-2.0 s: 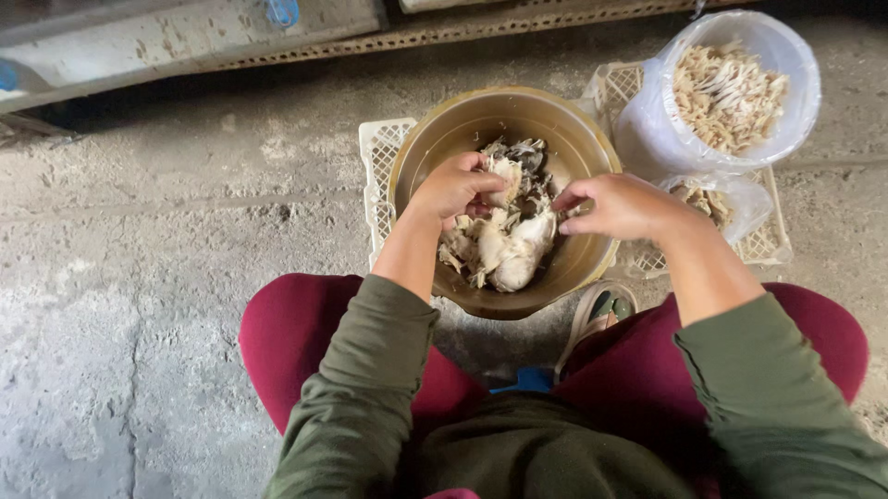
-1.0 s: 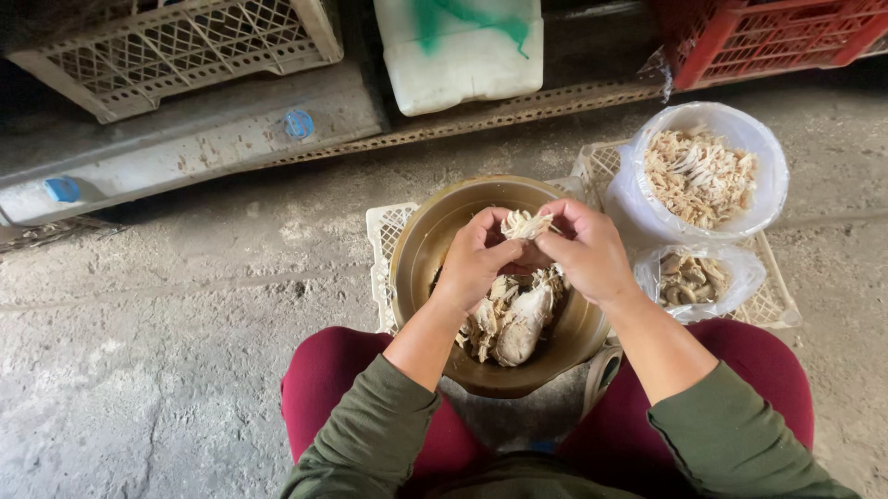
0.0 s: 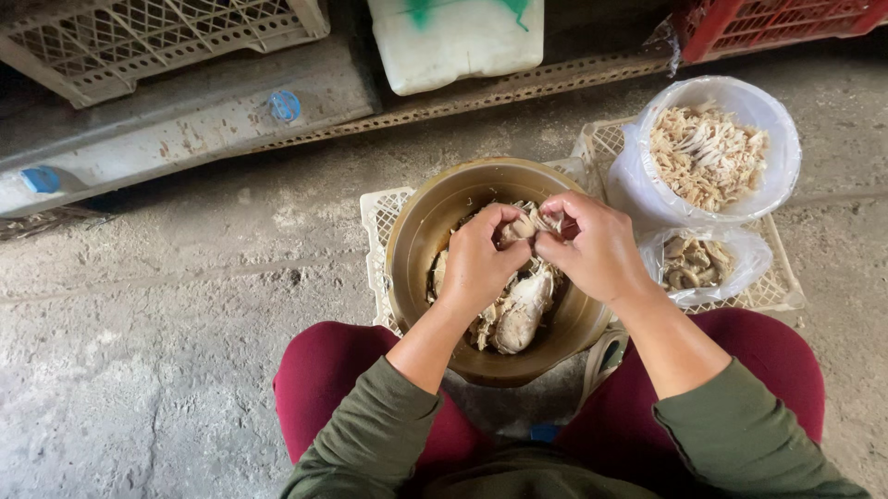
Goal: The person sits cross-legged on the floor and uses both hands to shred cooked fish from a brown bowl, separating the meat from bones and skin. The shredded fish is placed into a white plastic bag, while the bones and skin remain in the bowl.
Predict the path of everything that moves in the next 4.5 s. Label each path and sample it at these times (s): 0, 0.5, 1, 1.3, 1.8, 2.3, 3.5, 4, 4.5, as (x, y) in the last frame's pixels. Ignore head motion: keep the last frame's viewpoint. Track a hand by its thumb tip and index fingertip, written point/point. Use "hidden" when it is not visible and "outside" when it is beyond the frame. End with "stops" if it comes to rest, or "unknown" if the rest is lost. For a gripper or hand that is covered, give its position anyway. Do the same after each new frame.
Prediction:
piece of cooked fish: (527, 225) (536, 216) (522, 213) (527, 222) (522, 215) (509, 214) (525, 221) (523, 213) (526, 212)
left hand: (528, 242)/(522, 218) (506, 229)/(507, 214) (518, 230)/(517, 213) (527, 243)/(523, 227) (524, 238)/(520, 214) (513, 230)/(508, 209) (519, 244)/(517, 224) (524, 229)/(522, 214) (525, 229)/(518, 213)
right hand: (540, 238)/(545, 210) (568, 213)/(560, 198) (546, 226)/(552, 202) (543, 239)/(547, 221) (551, 235)/(547, 229) (568, 212)/(564, 207) (536, 241)/(546, 219) (547, 228)/(543, 220) (549, 224)/(547, 220)

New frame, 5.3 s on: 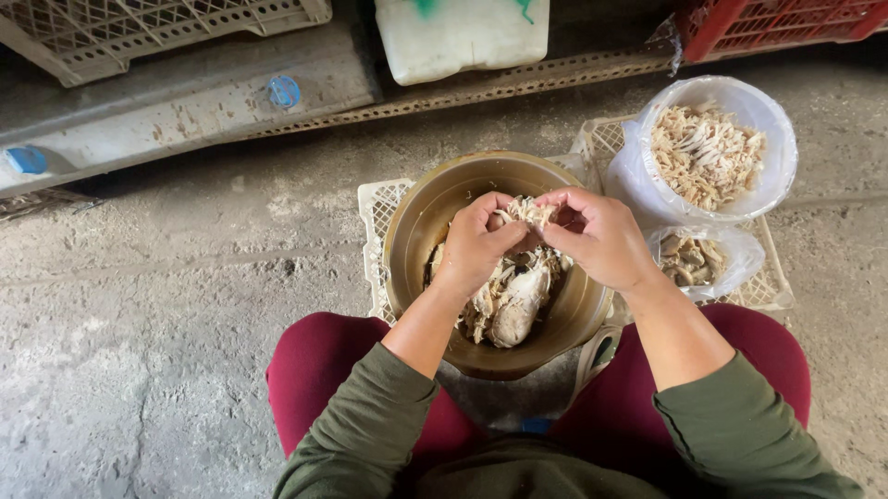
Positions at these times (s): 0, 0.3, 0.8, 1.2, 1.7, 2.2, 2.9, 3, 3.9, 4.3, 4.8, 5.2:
piece of cooked fish: (526, 212) (530, 216) (532, 214) (529, 213) (526, 211) (531, 208) (535, 211) (539, 204) (542, 198) (530, 211) stops
right hand: (542, 228)/(535, 201) (547, 237)/(546, 214) (546, 220)/(544, 211) (540, 225)/(535, 209) (547, 212)/(545, 212) (544, 223)/(540, 213) (543, 229)/(547, 211) (554, 217)/(552, 211) (557, 201)/(556, 189) (538, 223)/(539, 209) (543, 226)/(542, 217) (540, 226)/(541, 210)

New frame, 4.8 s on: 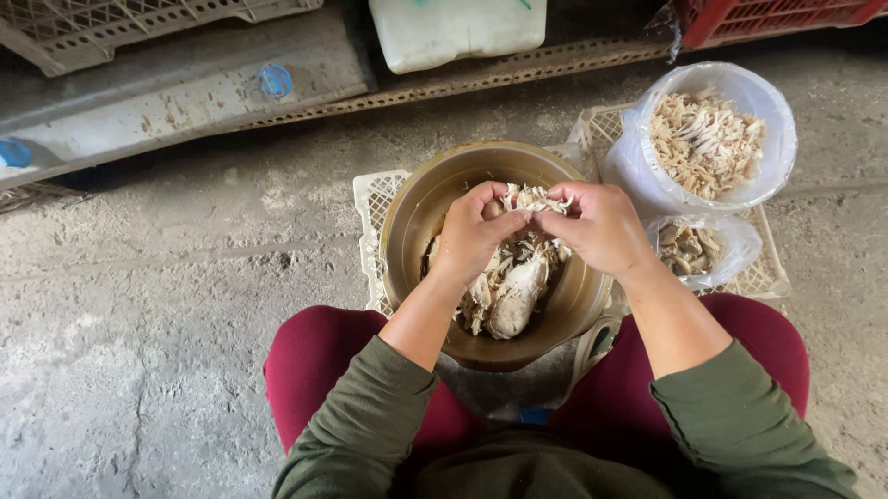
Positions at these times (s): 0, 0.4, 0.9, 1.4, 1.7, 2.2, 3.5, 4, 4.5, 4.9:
piece of cooked fish: (529, 201) (534, 202) (537, 194) (535, 194) (534, 199) (538, 209) (538, 205) (549, 194) (531, 202) (529, 196)
right hand: (543, 217)/(542, 208) (540, 217)/(541, 201) (553, 202)/(552, 191) (538, 212)/(548, 187) (549, 214)/(551, 199) (547, 229)/(550, 225) (549, 226)/(557, 215) (564, 198)/(556, 202) (550, 213)/(550, 204) (546, 207)/(538, 191)

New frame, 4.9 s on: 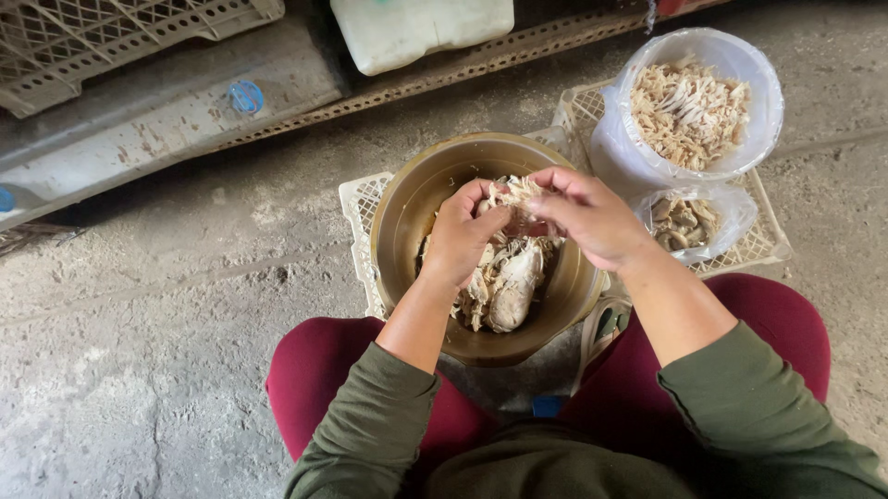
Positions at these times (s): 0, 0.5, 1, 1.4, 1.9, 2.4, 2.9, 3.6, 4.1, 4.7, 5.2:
piece of cooked fish: (513, 194) (511, 196) (517, 203) (560, 180) (596, 161) hidden hidden hidden hidden hidden hidden
right hand: (531, 204)/(522, 188) (529, 211)/(526, 205) (531, 221)/(530, 207) (569, 174)/(558, 166) (589, 162)/(594, 150) (692, 97)/(690, 83) (522, 215)/(528, 192) (533, 216)/(528, 196) (559, 183)/(557, 182) (529, 211)/(525, 197) (533, 218)/(530, 199)

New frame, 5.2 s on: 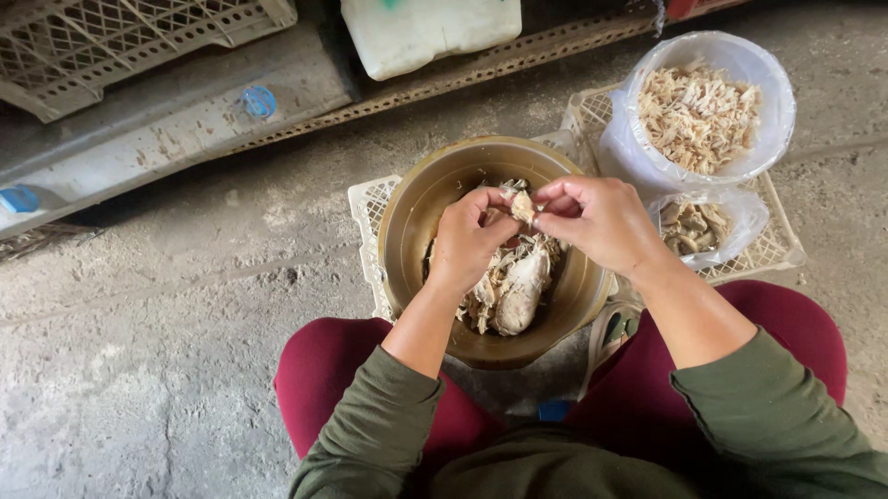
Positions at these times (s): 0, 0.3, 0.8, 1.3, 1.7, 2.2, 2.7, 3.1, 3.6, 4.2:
right hand: (541, 222)/(538, 203) (544, 211)/(544, 206) (539, 221)/(537, 205) (539, 218)/(541, 206) (557, 189)/(556, 193) (540, 220)/(542, 194) (540, 221)/(541, 202) (541, 209)/(537, 197) (541, 227)/(543, 205) (542, 219)/(548, 215)

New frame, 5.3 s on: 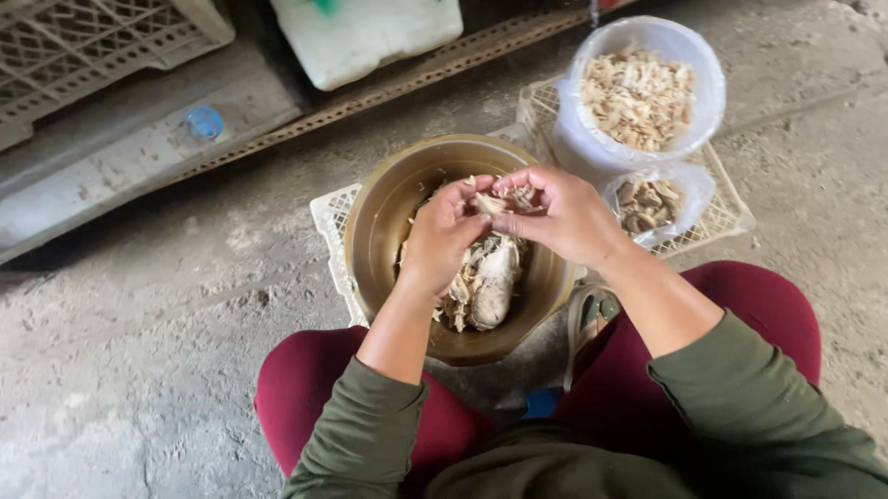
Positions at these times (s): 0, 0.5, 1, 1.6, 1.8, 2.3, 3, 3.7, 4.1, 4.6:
small chunk of cooked fish: (495, 202) (489, 208) (484, 203) (476, 204) (476, 203) (484, 201) (484, 211) (486, 207) (483, 212) (480, 203)
left hand: (485, 218)/(489, 181) (483, 224)/(483, 203) (470, 217)/(470, 199) (467, 224)/(463, 202) (475, 225)/(470, 207) (473, 217)/(471, 203) (476, 218)/(475, 208) (475, 220)/(470, 212) stops
right hand: (499, 219)/(499, 190) (495, 217)/(495, 197) (499, 199)/(497, 186) (486, 213)/(482, 204) (489, 210)/(482, 195) (501, 200)/(494, 195) (493, 221)/(481, 203) (492, 216)/(496, 207) (504, 208)/(485, 209) (504, 205)/(486, 196)

